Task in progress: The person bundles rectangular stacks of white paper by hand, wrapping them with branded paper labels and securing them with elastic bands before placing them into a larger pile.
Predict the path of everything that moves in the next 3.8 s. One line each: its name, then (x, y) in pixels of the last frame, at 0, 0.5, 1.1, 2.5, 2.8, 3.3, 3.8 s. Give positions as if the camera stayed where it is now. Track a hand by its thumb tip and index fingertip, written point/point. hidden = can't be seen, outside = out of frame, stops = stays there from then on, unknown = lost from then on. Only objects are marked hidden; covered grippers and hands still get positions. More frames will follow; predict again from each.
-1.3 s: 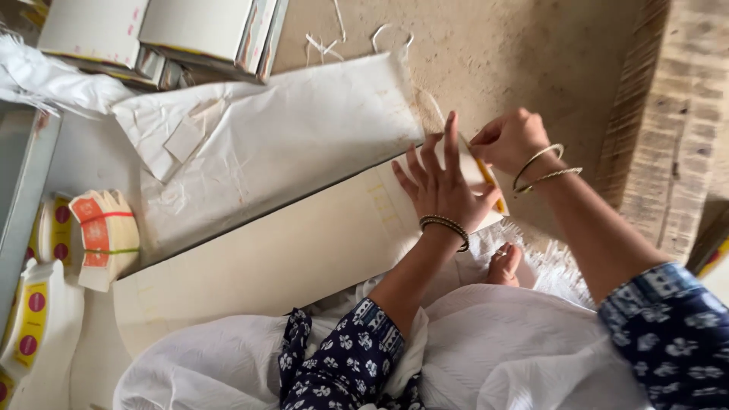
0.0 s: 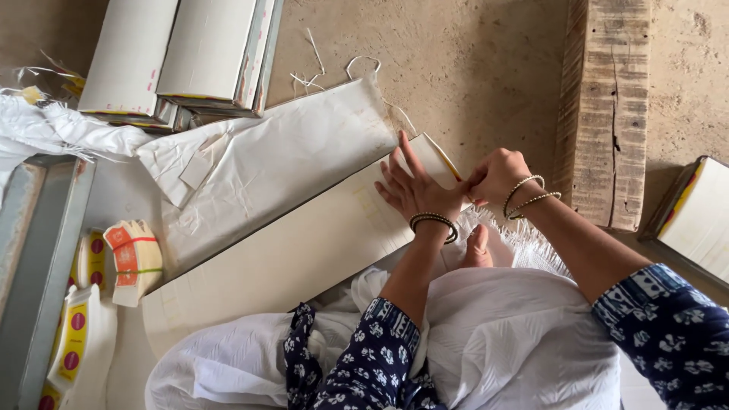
left hand: (478, 180)/(399, 133) (464, 181)/(400, 132) (465, 182)/(405, 132) (451, 146)/(380, 97) (445, 152)/(382, 99) stops
right hand: (472, 193)/(472, 189) (472, 195)/(481, 197) (479, 200)/(483, 201) (439, 141)/(442, 136) (459, 166)/(466, 164) (464, 174)/(466, 170) (472, 179)/(472, 177)

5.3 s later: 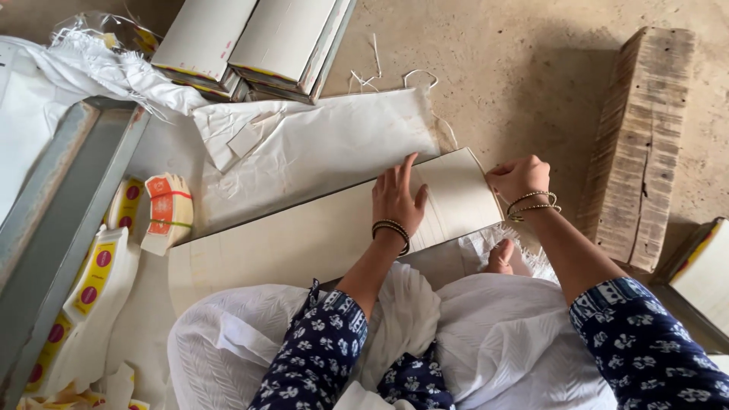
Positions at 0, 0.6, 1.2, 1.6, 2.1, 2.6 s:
rubber-banded bundle of orange and white labels: (169, 212) (169, 212) (164, 187) (60, 315) (217, 248) (326, 288)
left hand: (424, 189)/(411, 151) (398, 206)/(392, 170) (185, 207)/(127, 196) outside (146, 352)/(177, 314) (294, 343)/(316, 311)
right hand: (489, 176)/(492, 179) (477, 184)/(482, 181) (401, 296)/(404, 284) (384, 261)/(401, 245) (376, 394)/(375, 380) (350, 321)/(334, 293)

